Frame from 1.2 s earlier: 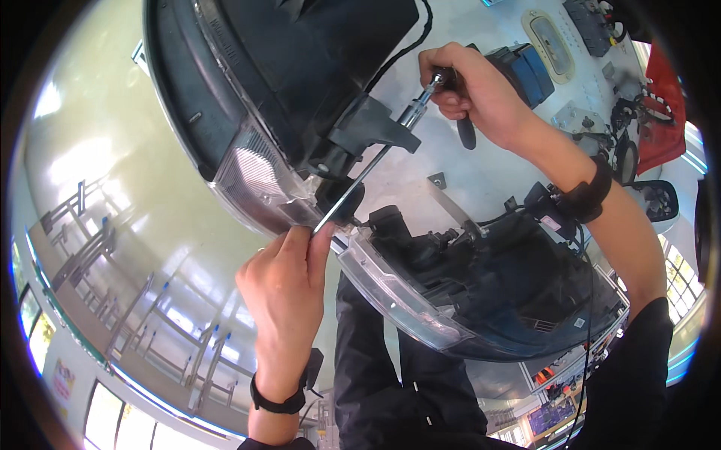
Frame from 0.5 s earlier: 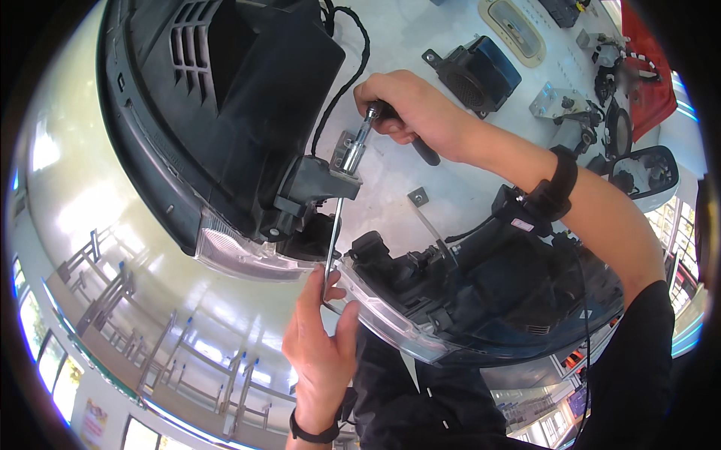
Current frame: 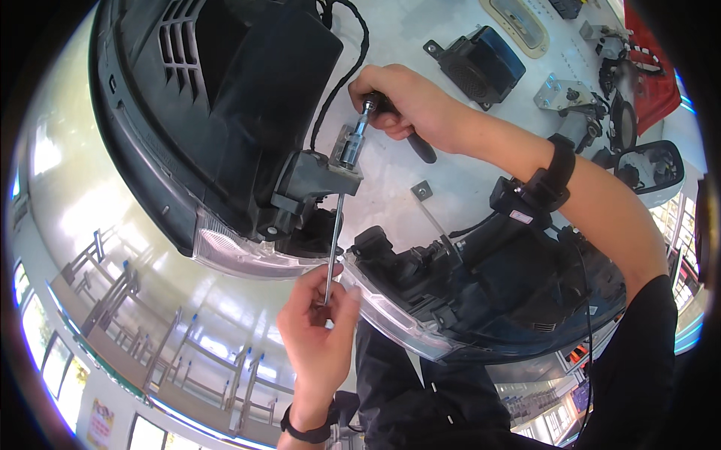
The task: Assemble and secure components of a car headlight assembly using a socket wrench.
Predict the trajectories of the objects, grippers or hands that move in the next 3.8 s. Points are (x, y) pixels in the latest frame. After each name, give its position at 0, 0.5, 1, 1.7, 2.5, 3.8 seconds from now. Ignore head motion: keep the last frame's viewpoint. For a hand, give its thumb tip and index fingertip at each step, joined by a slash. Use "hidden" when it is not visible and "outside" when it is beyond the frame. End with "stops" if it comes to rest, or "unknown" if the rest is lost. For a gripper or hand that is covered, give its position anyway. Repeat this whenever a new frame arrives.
long silver hex key: (335, 244) (319, 236) (326, 240) (321, 242) (323, 240) (327, 240)
left hand: (345, 290)/(335, 270) (287, 270)/(335, 288) (341, 289)/(317, 264) (310, 280)/(336, 276) (294, 275)/(335, 275) (328, 285)/(326, 255)

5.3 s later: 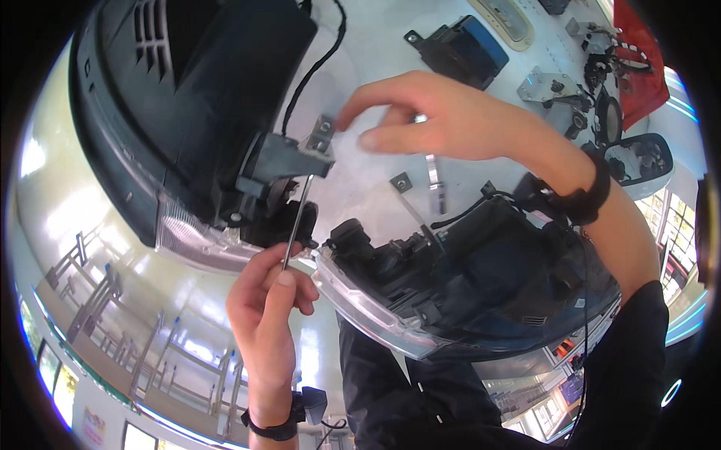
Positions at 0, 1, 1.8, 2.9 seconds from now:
ratchet socket wrench with black handle: (429, 157) (341, 116) (398, 105) (438, 111)
long silver hex key: (297, 225) (296, 232) (303, 230) (298, 209)
small metal nut: hidden (306, 153) (390, 103) (391, 107)
left hand: (288, 270)/(296, 247) (290, 272)/(297, 251) (287, 272)/(304, 248) (294, 252)/(303, 243)
right hand: (366, 147)/(348, 134) (327, 155)/(332, 150) (402, 96)/(416, 100) (441, 122)/(419, 110)

